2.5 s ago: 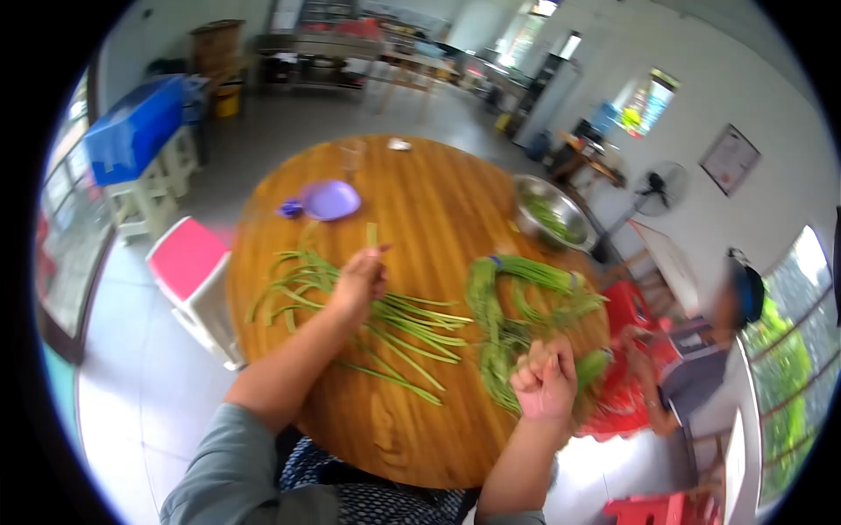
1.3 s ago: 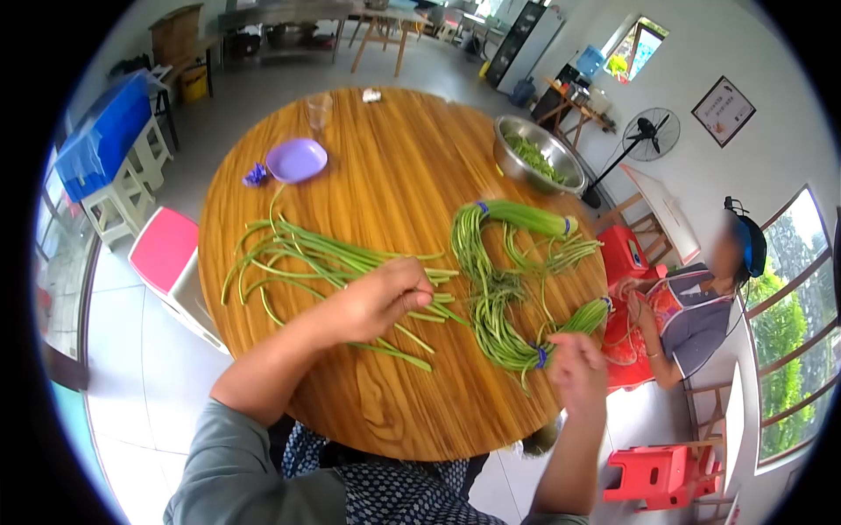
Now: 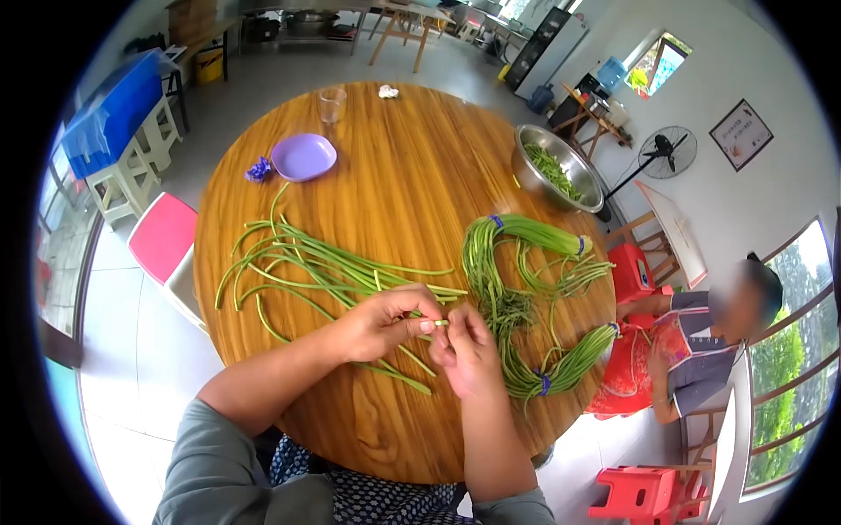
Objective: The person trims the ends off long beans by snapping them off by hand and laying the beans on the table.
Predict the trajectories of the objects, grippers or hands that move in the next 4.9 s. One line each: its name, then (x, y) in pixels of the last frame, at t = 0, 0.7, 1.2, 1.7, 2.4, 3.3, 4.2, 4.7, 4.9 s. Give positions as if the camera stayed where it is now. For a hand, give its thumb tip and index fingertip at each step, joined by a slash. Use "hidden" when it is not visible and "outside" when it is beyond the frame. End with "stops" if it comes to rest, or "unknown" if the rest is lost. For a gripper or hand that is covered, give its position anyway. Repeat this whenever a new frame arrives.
green bean stalk: (407, 315) (383, 306) (393, 312) (409, 297) (401, 282) (398, 266) (423, 320) (423, 311) (426, 313)
handful of snapped bean pieces: hidden hidden hidden (499, 332) (447, 339) hidden (471, 328) (451, 335) (460, 333)
left hand: (432, 328)/(437, 327) (412, 326)/(423, 317) (421, 319)/(423, 314) (423, 301)/(420, 302) (414, 284)/(418, 284) (396, 261)/(411, 252) (426, 327)/(434, 313) (427, 311)/(429, 313) (426, 317)/(427, 316)
right hand: (455, 315)/(453, 323) (436, 326)/(434, 316) (442, 317)/(440, 315) (512, 301)/(506, 296) (424, 337)/(429, 340) (627, 432)/(627, 430) (446, 314)/(449, 319) (430, 326)/(431, 334) (435, 324)/(442, 328)

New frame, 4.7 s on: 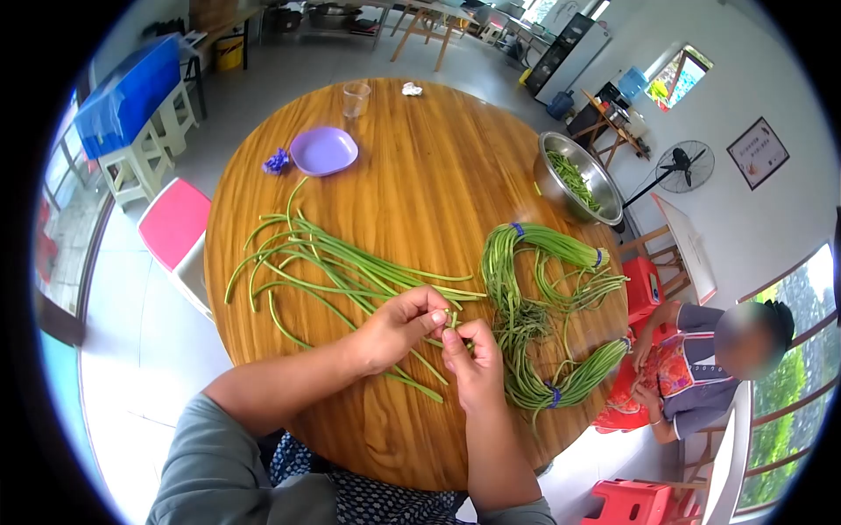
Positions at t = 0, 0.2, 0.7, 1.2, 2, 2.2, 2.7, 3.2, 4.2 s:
green bean stalk: (442, 319) (445, 322) (444, 323) (448, 325) (396, 254) (421, 288) (447, 327) (463, 345) (445, 325)
handful of snapped bean pieces: (468, 345) (477, 344) (535, 342) (476, 353) (609, 382) (650, 440) (644, 437) (639, 435) hidden
left hand: (446, 320)/(448, 322) (445, 326)/(446, 325) (444, 334)/(445, 327) (440, 333)/(449, 320) (402, 261)/(411, 251) (419, 291)/(437, 274) (446, 334)/(461, 327) (452, 355)/(469, 339) (445, 336)/(439, 335)
right hand: (447, 335)/(448, 342) (453, 333)/(460, 337) (558, 322)/(552, 320) (479, 330)/(472, 333) (598, 372)/(597, 368) (641, 424)/(638, 424) (628, 440)/(627, 439) (634, 422)/(635, 418) (462, 327)/(466, 332)

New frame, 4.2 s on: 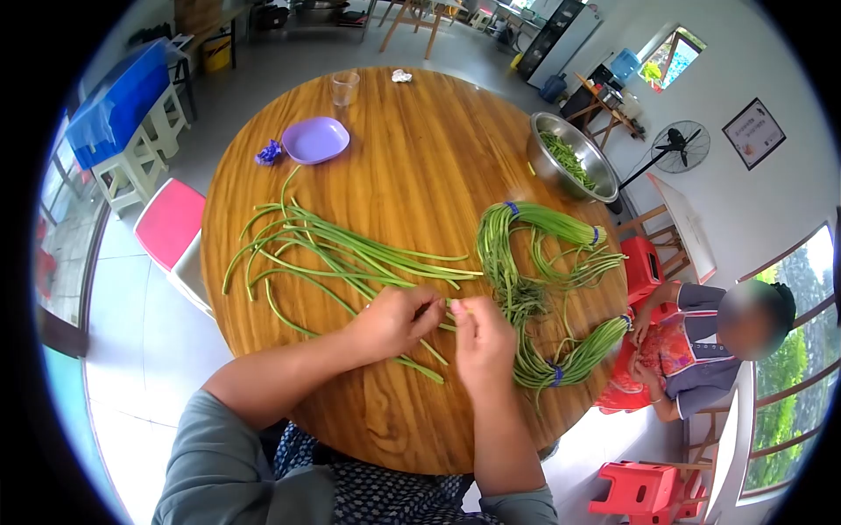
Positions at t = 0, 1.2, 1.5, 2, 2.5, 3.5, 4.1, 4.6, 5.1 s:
green bean stalk: (442, 303) (450, 302) (456, 310) (453, 311) (437, 287) (470, 317) hidden hidden hidden
handful of snapped bean pieces: hidden (510, 328) (487, 320) (482, 323) (465, 327) (601, 431) (517, 368) (612, 178) hidden
left hand: (442, 314)/(436, 314) (446, 307)/(450, 299) (447, 315)/(456, 305) (444, 317)/(457, 304) (441, 299)/(444, 296) (459, 332)/(470, 324) (448, 308)/(451, 291) (436, 297)/(439, 282) (430, 307)/(433, 297)
right hand: (459, 304)/(463, 309) (517, 299)/(512, 288) (472, 314)/(465, 313) (464, 321)/(462, 320) (440, 328)/(445, 326) (618, 413)/(610, 409) (540, 342)/(529, 348) (644, 175)/(617, 169) (486, 341)/(477, 330)

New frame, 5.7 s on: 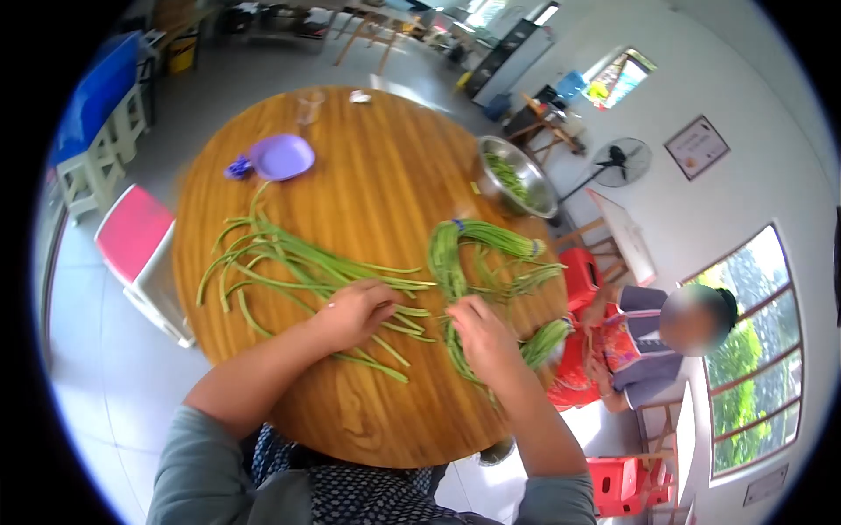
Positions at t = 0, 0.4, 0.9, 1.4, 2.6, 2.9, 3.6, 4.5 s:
long green bean stalk: hidden hidden hidden hidden (341, 299) (321, 297) (304, 306) (307, 304)
left hand: (392, 311)/(394, 303) (391, 311)/(397, 301) (392, 312)/(395, 303) (392, 319)/(395, 311) (410, 335)/(411, 330) (412, 335)/(416, 333) (406, 325)/(407, 321) (395, 326)/(393, 320)
right hand: (458, 326)/(452, 318) (425, 349)/(423, 343) (794, 361)/(797, 365) (432, 304)/(436, 300) (420, 331)/(424, 325) (429, 322)/(432, 318) (419, 319)/(418, 313) (434, 313)/(435, 324)

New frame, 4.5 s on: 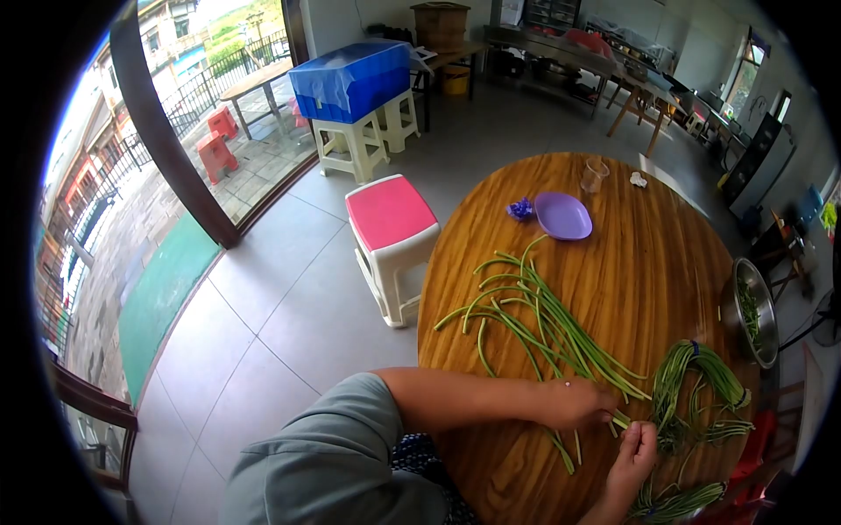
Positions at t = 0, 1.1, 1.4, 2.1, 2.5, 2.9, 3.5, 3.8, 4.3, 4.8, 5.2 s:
long green bean stalk: (536, 361) (564, 369) (565, 369) (551, 372) (544, 372) (544, 378) (549, 389) (550, 390) (550, 390) (542, 378) (547, 383)
left hand: (600, 421)/(601, 414) (608, 421)/(618, 418) (608, 415)/(613, 408) (601, 423)/(599, 419) (612, 414)/(609, 414) (615, 418)/(611, 423) (612, 427)/(615, 423) (613, 415)/(615, 409) (618, 423)/(625, 404) (621, 380)/(621, 370) (616, 405)/(613, 398)
right hand: (637, 425)/(630, 436) (691, 435)/(685, 426) (708, 449)/(709, 440) (631, 429)/(635, 432) (662, 432)/(663, 427) (617, 428)/(619, 423) (624, 425)/(625, 427) (667, 432)/(664, 434) (657, 429)/(654, 429) (601, 434)/(600, 434) (630, 429)/(632, 421)

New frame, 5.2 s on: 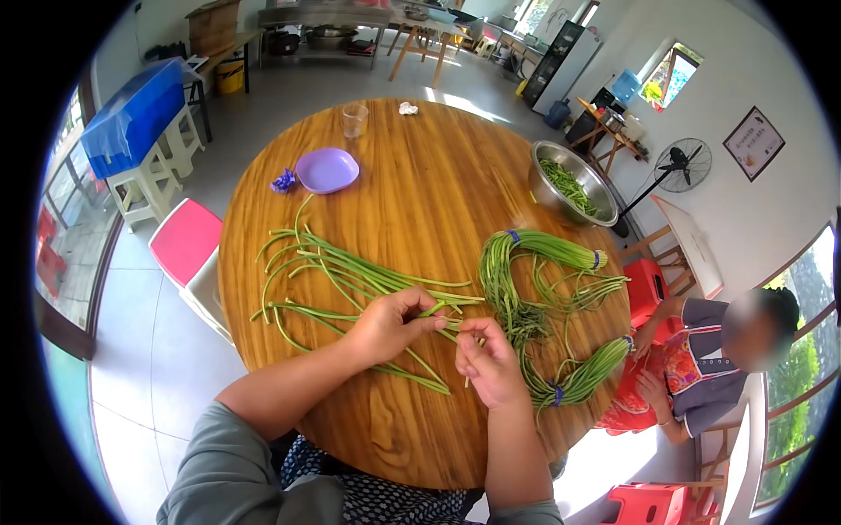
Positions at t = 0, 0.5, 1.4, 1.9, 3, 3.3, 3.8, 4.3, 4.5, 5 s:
long green bean stalk: (357, 332) (357, 339) (365, 348) (358, 344) (360, 338) (368, 342) (360, 343) (354, 336) (353, 333) (351, 308)
left hand: (440, 322)/(434, 316) (436, 322)/(437, 317) (447, 353)/(451, 346) (443, 345)/(448, 339) (430, 309)/(441, 307) (437, 326)/(449, 317) (439, 337)/(442, 329) (435, 338)/(438, 337) (436, 348)/(439, 349) (432, 323)/(428, 321)
right hand: (465, 337)/(464, 329) (617, 361)/(613, 356) (540, 378)/(536, 374) (466, 370)/(469, 368) (609, 436)/(609, 433) (631, 443)/(637, 445) (599, 393)/(588, 393) (457, 323)/(455, 334) (460, 331)/(450, 345) (442, 325)/(448, 330)

